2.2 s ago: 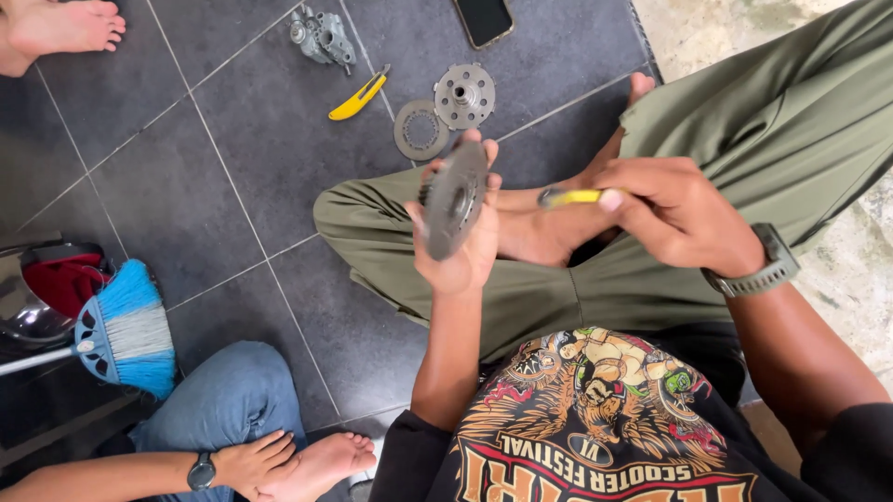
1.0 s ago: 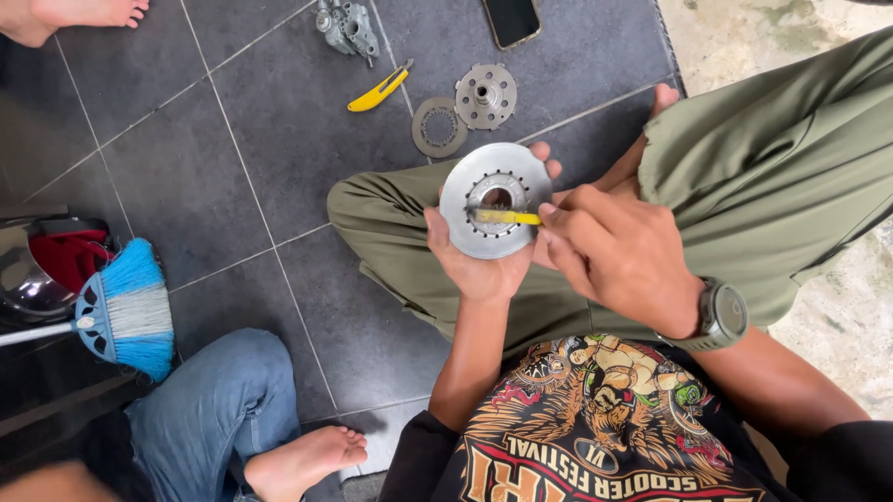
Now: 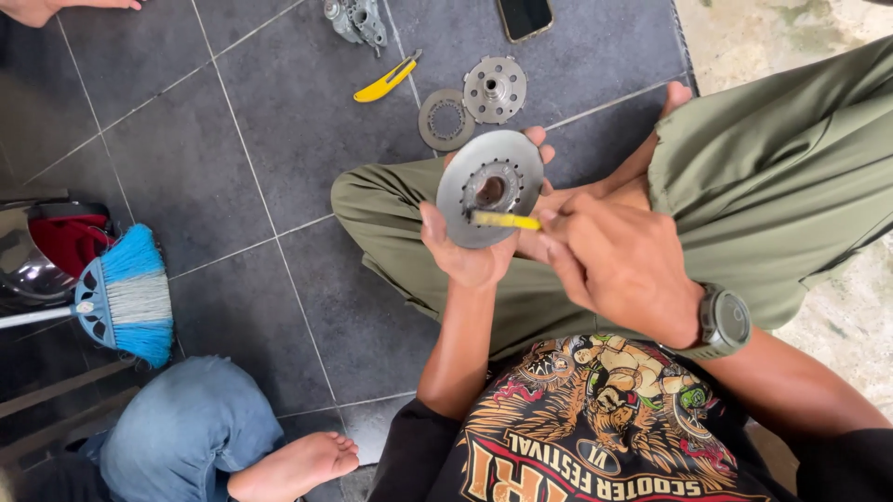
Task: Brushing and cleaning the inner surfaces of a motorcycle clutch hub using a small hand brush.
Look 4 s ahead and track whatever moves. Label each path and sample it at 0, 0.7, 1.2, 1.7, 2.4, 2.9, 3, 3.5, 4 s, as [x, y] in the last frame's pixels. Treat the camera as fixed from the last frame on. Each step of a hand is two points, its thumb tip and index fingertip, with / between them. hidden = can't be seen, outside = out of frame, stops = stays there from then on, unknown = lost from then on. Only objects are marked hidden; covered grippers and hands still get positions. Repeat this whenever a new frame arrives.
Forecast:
round metal clutch hub with gear: [490, 190] [505, 203] [501, 205] [498, 205] [501, 222] [507, 201] [502, 192] [438, 155] [428, 158]
small yellow hand brush: [530, 223] [544, 240] [548, 227] [552, 244] [547, 253] [551, 235] [550, 211] [495, 15] [526, 79]
left hand: [422, 204]/[484, 135] [471, 266]/[504, 175] [477, 259]/[495, 170] [447, 207]/[501, 158] [449, 217]/[503, 193] [479, 210]/[499, 154] [478, 203]/[499, 155] [440, 169]/[462, 128] [424, 169]/[444, 131]
right hand: [553, 237]/[554, 223] [556, 255]/[567, 257] [562, 237]/[574, 247] [563, 256]/[577, 260] [559, 265]/[573, 271] [563, 248]/[580, 244] [568, 221]/[575, 219] [510, 24]/[515, 10] [520, 88]/[518, 74]

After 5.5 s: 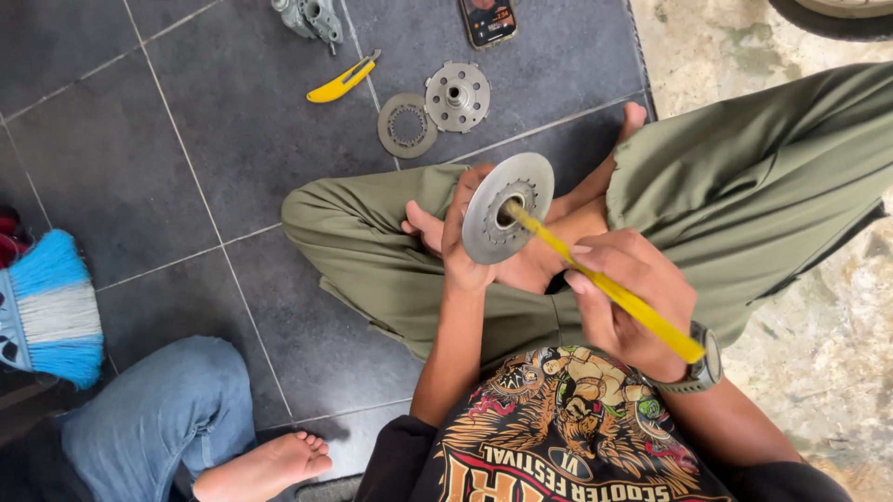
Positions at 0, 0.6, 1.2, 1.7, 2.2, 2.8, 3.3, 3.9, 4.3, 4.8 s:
round metal clutch hub with gear: [508, 208] [505, 242] [512, 241] [517, 243] [511, 234] [526, 241] [530, 248] [530, 250] [521, 242] [526, 243]
small yellow hand brush: [600, 279] [589, 301] [587, 290] [582, 279] [606, 289] [607, 279] [619, 283] [606, 282] [639, 292] [634, 288]
left hand: [465, 212]/[495, 176] [457, 245]/[499, 205] [461, 246]/[503, 212] [468, 246]/[498, 214] [467, 255]/[492, 210] [489, 263]/[503, 217] [494, 272]/[502, 230] [516, 269]/[507, 220] [520, 267]/[518, 211] [511, 247]/[508, 200]
right hand: [577, 275]/[574, 251] [559, 295]/[551, 267] [554, 285]/[543, 265] [552, 273]/[537, 249] [566, 283]/[556, 264] [562, 277]/[558, 272] [578, 282]/[579, 260] [567, 278]/[573, 262] [608, 284]/[616, 271] [597, 284]/[604, 268]

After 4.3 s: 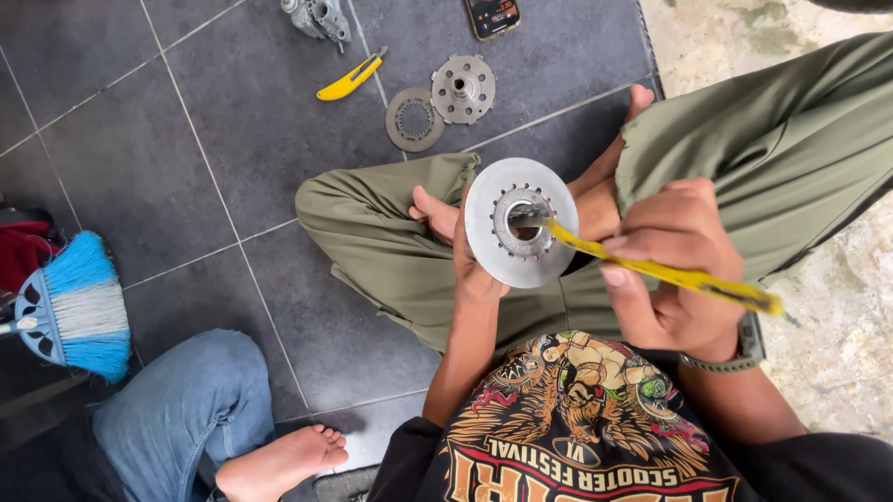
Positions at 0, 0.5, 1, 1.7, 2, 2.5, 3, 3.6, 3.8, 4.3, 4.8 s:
small yellow hand brush: [639, 265] [634, 262] [623, 260] [634, 277] [626, 288] [640, 292] [592, 286] [629, 278] [688, 239] [633, 202] [650, 176]
left hand: [521, 248]/[519, 192] [514, 230]/[511, 184] [469, 234]/[470, 200] [464, 234]/[465, 201] [462, 235]/[464, 202] [462, 235]/[464, 204] [467, 235]/[469, 206] [466, 235]/[468, 208] stops
right hand: [608, 259]/[614, 244] [596, 260]/[603, 241] [588, 252]/[589, 242] [595, 273]/[591, 257] [593, 281]/[584, 262] [596, 271]/[603, 260] [577, 294]/[560, 259] [597, 267]/[594, 256] [647, 236]/[676, 215] [608, 213]/[622, 190] [634, 181]/[646, 163]

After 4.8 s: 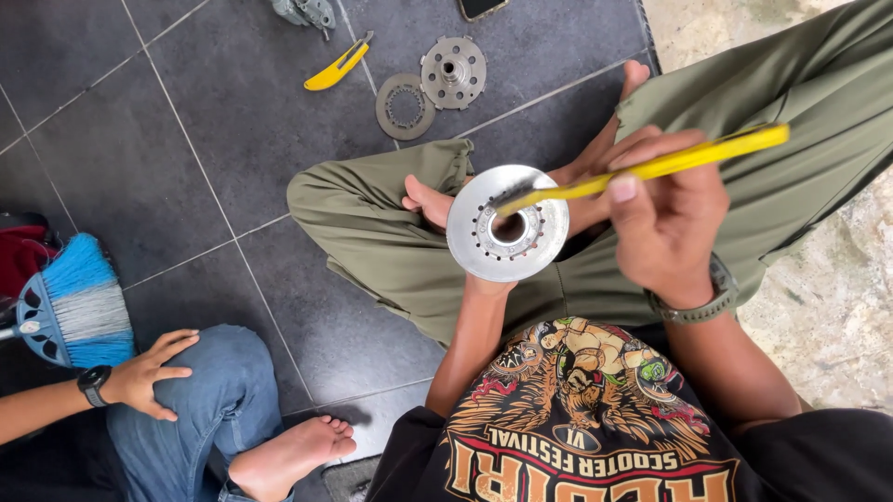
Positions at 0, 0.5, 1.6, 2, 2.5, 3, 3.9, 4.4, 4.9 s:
round metal clutch hub with gear: [508, 223] [506, 221] [499, 225] [502, 212] [505, 217] [506, 218] [503, 229] [491, 213] [493, 203]
small yellow hand brush: [631, 174] [707, 172] [590, 174] [543, 222] [548, 225] [551, 227] [549, 236] [697, 163] [643, 204]
right hand: [615, 179]/[626, 161] [708, 157]/[707, 154] [551, 184]/[548, 195] [490, 285]/[531, 139] [496, 275]/[529, 146] [501, 281]/[532, 150] [492, 293]/[528, 161] [667, 170]/[617, 148] [618, 210]/[606, 186]

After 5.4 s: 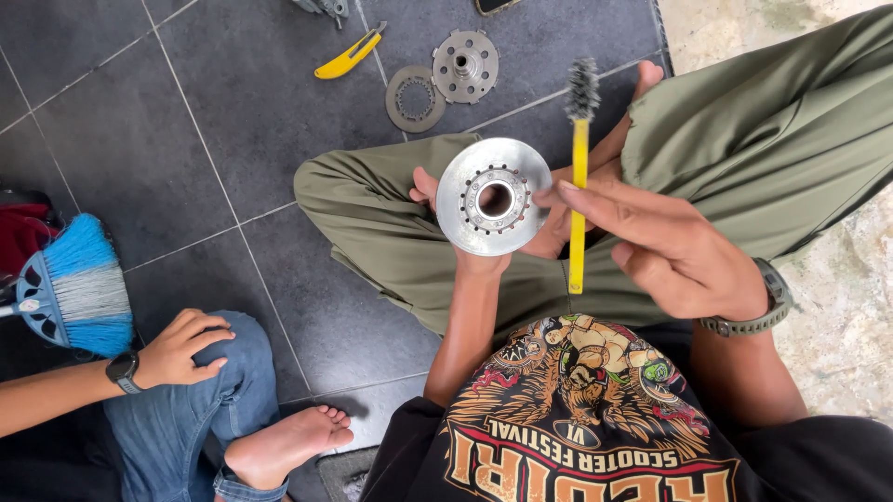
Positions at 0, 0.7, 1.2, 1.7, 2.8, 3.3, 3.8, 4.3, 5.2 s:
round metal clutch hub with gear: [494, 197] [501, 196] [499, 202] [499, 207] [514, 213] [520, 217] stops
small yellow hand brush: [579, 179] [523, 184] [491, 221] [489, 229] [583, 180] [575, 199] [577, 190] [561, 202] [571, 200]
left hand: [448, 223]/[455, 209] [450, 212]/[457, 200] [452, 208]/[460, 197] [455, 207]/[463, 196] [465, 206]/[459, 185] [553, 227]/[528, 181] [528, 213]/[524, 191] [529, 212]/[527, 189] [510, 198]/[523, 182]
right hand: [630, 255]/[560, 197] [561, 217]/[543, 199] [531, 250]/[508, 211] [528, 258]/[505, 220] [590, 197]/[588, 180] [538, 199]/[574, 203] [533, 196]/[571, 204] [518, 205]/[552, 215] [528, 199]/[564, 210]

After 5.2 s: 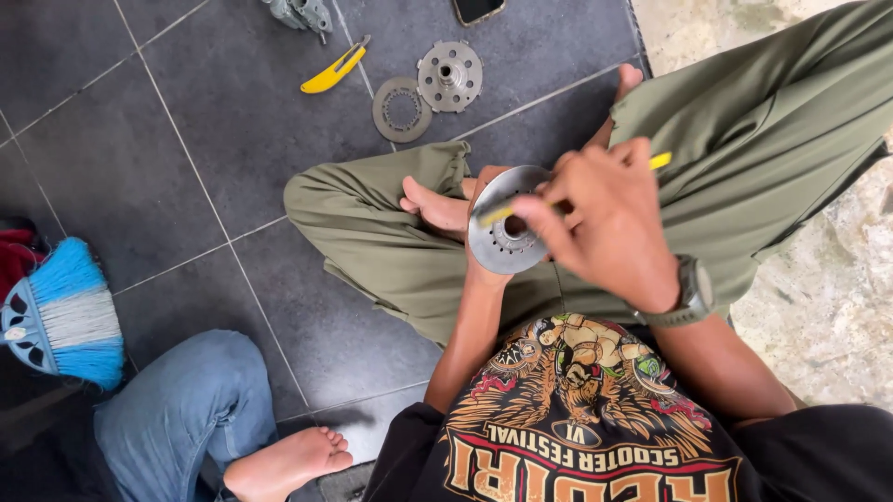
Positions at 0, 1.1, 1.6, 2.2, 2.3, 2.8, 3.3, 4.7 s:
round metal clutch hub with gear: [511, 220] [508, 221] [508, 224] [503, 217] [504, 210] [505, 210] [504, 209] [498, 202]
small yellow hand brush: [561, 192] [576, 172] [566, 192] [560, 189] [572, 170] [549, 198] [539, 182] [510, 164]
left hand: [502, 196]/[514, 181] [421, 194]/[436, 193] [425, 189]/[440, 184] [474, 180]/[503, 188] [475, 182]/[504, 188] [477, 185]/[504, 183] [482, 186]/[504, 176] [491, 192]/[480, 164]
right hand: [520, 193]/[555, 202] [520, 181]/[565, 192] [515, 187]/[564, 197] [515, 185]/[558, 192] [524, 175]/[569, 183] [534, 198]/[527, 189] [531, 197]/[527, 190] [523, 184]/[515, 188]

